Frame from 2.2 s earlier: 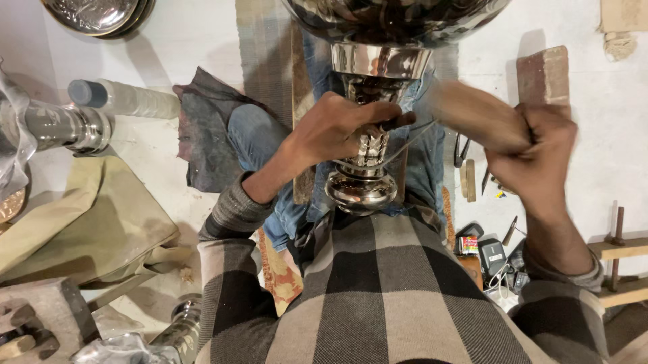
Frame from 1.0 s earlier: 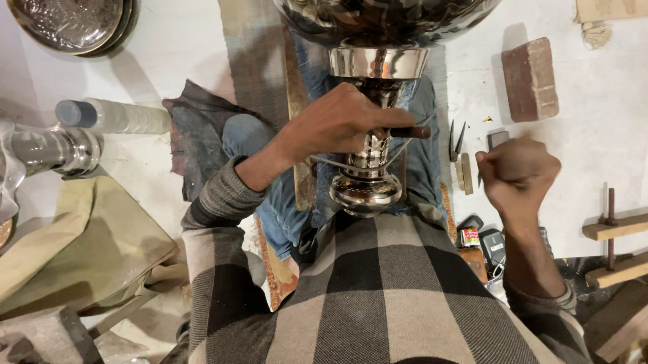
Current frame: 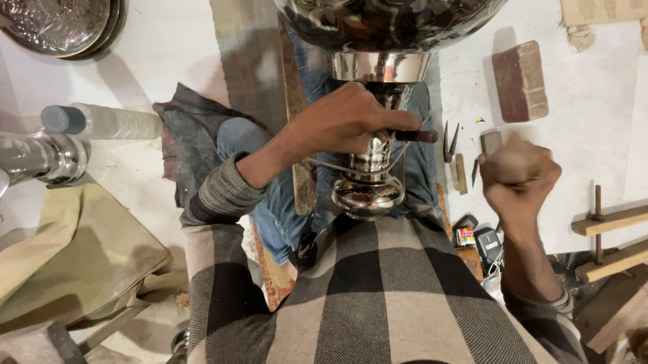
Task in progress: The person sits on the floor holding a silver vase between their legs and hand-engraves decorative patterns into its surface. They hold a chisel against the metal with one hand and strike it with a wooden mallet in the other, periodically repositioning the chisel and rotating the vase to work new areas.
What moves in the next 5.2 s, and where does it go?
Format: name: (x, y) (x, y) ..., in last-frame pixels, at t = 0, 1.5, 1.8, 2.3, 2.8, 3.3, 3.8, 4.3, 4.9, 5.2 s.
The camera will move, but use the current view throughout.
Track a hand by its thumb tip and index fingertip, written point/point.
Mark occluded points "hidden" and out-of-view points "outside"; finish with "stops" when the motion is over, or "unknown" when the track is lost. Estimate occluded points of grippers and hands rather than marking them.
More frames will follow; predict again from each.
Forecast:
wooden mallet stick: (516, 158) (460, 107) (454, 79) (387, 97) (383, 93) (392, 104) (422, 66) (397, 64) (398, 91) (467, 45)
small metal chisel: (413, 135) (374, 112) (377, 113) hidden hidden hidden (382, 97) (382, 104) (375, 93) (371, 88)
left hand: (371, 124)/(424, 123) (352, 123)/(378, 106) (355, 125)/(379, 114) (354, 127)/(381, 112) (355, 133)/(380, 110) (358, 130)/(374, 113) (356, 110)/(384, 90) (361, 110)/(385, 97) (366, 114)/(384, 104) (351, 95)/(377, 81)
right hand: (481, 166)/(495, 166) (433, 168)/(449, 155) (493, 153)/(506, 129) (479, 149)/(490, 121) (481, 141)/(487, 119) (470, 151)/(481, 124) (454, 152)/(474, 137) (482, 129)/(492, 93) (489, 144)/(501, 115) (449, 124)/(461, 104)

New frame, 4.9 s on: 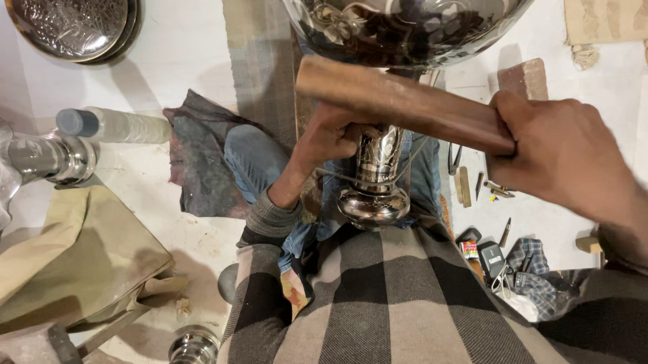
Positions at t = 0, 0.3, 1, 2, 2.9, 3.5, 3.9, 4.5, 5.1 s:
wooden mallet stick: (405, 104) (475, 62) (476, 62) (395, 97) (499, 57) (395, 72) (436, 51) (379, 80) (403, 54)
small metal chisel: (382, 105) (379, 100) (390, 108) hidden (398, 112) (385, 106) (387, 104) (388, 99) (390, 94)
large engraved silver vase: (393, 71) (391, 80) (388, 81) (393, 65) (386, 81) (387, 82) (383, 82) (391, 71) (384, 79)
left hand: (373, 125)/(391, 116) (359, 107)/(385, 94) (368, 113)/(394, 105) (364, 122)/(396, 103) (367, 122)/(394, 111) (358, 113)/(386, 97) (359, 118)/(387, 96) (362, 113)/(386, 97) (366, 104)/(385, 86)
right hand: (495, 158)/(507, 130) (455, 138)/(467, 118) (470, 128)/(495, 110) (481, 143)/(495, 119) (483, 138)/(498, 108) (469, 150)/(472, 113) (474, 140)/(488, 106) (487, 144)/(483, 102) (465, 128)/(473, 87)

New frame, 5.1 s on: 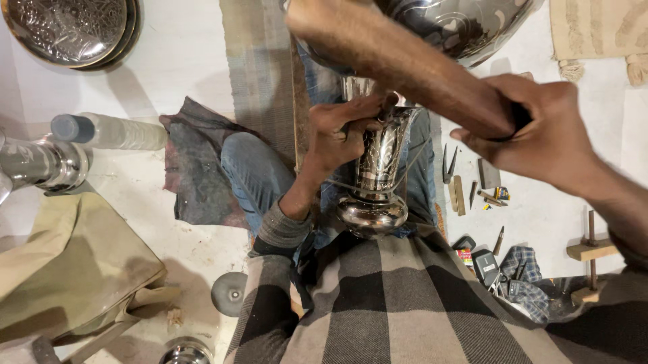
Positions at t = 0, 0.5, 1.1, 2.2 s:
wooden mallet stick: (400, 66) (385, 80) (380, 66) (385, 91)
small metal chisel: (387, 104) (381, 111) (380, 105) (370, 122)
right hand: (461, 138)/(468, 98) (487, 135)/(502, 98) (482, 135)/(485, 100) (485, 143)/(500, 115)

